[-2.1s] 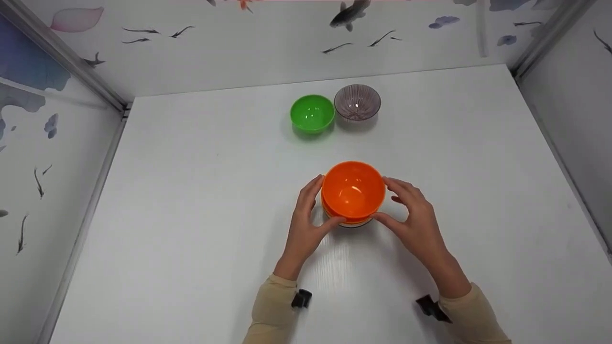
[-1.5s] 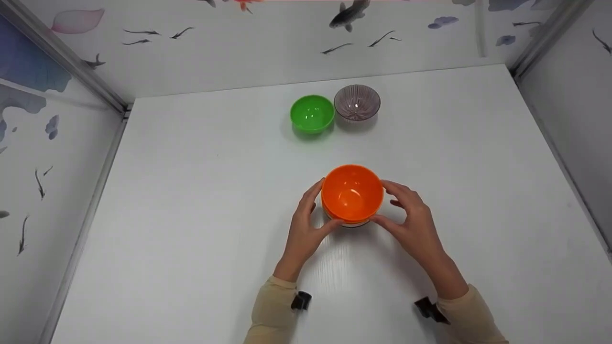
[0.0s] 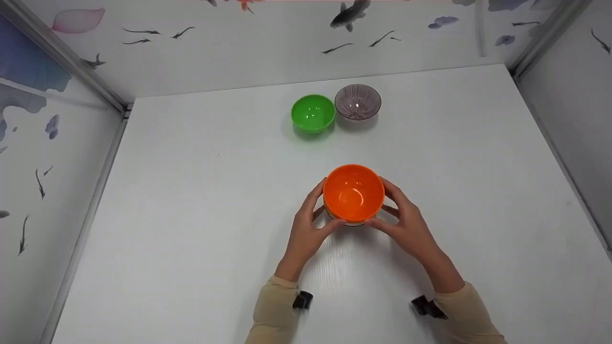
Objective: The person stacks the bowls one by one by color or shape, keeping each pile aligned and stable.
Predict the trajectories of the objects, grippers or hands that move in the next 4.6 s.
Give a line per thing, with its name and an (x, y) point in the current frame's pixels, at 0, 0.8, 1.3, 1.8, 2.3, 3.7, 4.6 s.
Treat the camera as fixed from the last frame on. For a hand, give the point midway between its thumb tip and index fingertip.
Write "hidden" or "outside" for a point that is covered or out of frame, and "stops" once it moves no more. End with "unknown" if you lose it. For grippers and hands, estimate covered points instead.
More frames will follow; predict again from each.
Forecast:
left hand: (342, 198) (340, 197) (340, 198) (341, 197) (341, 198) (320, 173) (311, 148)

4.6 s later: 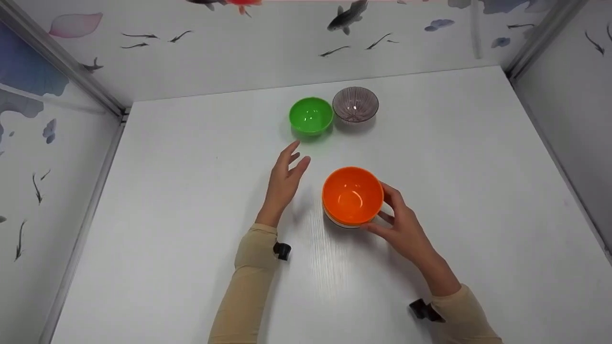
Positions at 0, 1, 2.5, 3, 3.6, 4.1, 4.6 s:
green plastic bowl: (311, 116) (311, 116) (311, 115) (307, 121) (301, 125) (306, 136) (307, 146)
left hand: (309, 150) (306, 141) (300, 124) (295, 131) (290, 136) (293, 145) (293, 153)

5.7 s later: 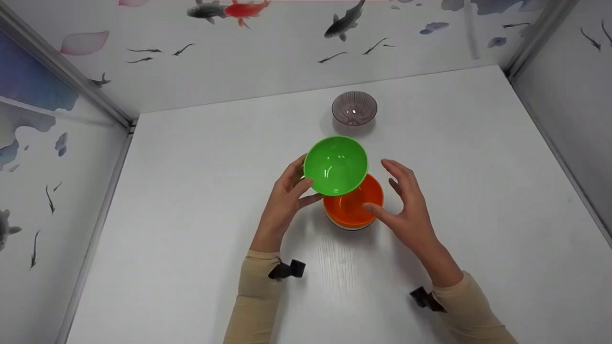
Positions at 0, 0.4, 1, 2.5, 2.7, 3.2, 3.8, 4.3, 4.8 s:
green plastic bowl: (336, 165) (349, 174) (353, 181) (354, 195) stops
left hand: (317, 167) (329, 173) (340, 188) (345, 200) stops
right hand: (376, 183) (373, 183) (375, 190) (375, 203) (375, 203) (375, 203) (385, 191) (389, 163) (383, 141)

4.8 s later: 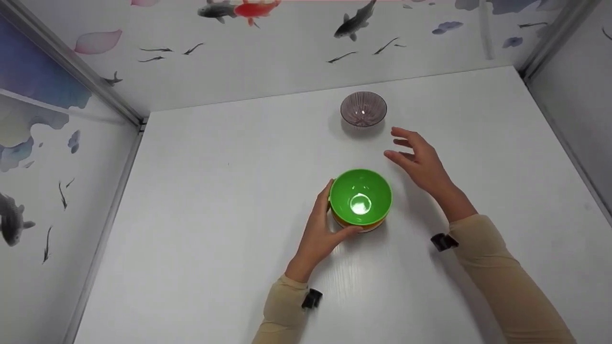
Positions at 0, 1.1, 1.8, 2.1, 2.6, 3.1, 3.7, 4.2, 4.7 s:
purple striped bowl: (363, 110) (363, 110) (363, 109) (363, 108) (363, 108) (367, 112) (380, 120) (378, 122) (372, 133)
left hand: (352, 203) (352, 202) (351, 202) (351, 202) (351, 203) (350, 202) (350, 202) (350, 199) (341, 178)
right hand: (392, 143) (383, 123) (381, 118) (383, 118) (382, 118) (385, 122) (400, 125) (399, 125) (396, 134)

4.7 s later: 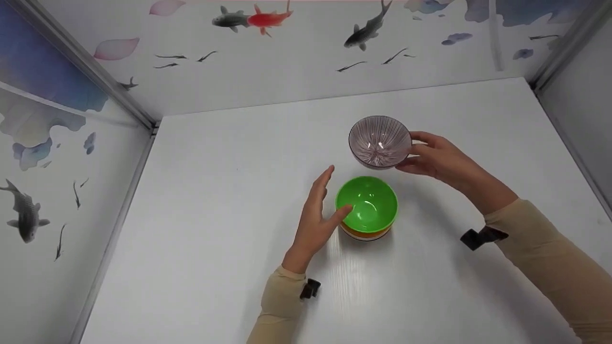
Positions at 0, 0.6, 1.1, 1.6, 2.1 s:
purple striped bowl: (380, 142) (367, 168) (367, 181) (368, 191) (368, 199)
left hand: (347, 185) (350, 179) (352, 188) (354, 196) (354, 203)
right hand: (404, 143) (392, 166) (391, 187) (390, 199) (390, 205)

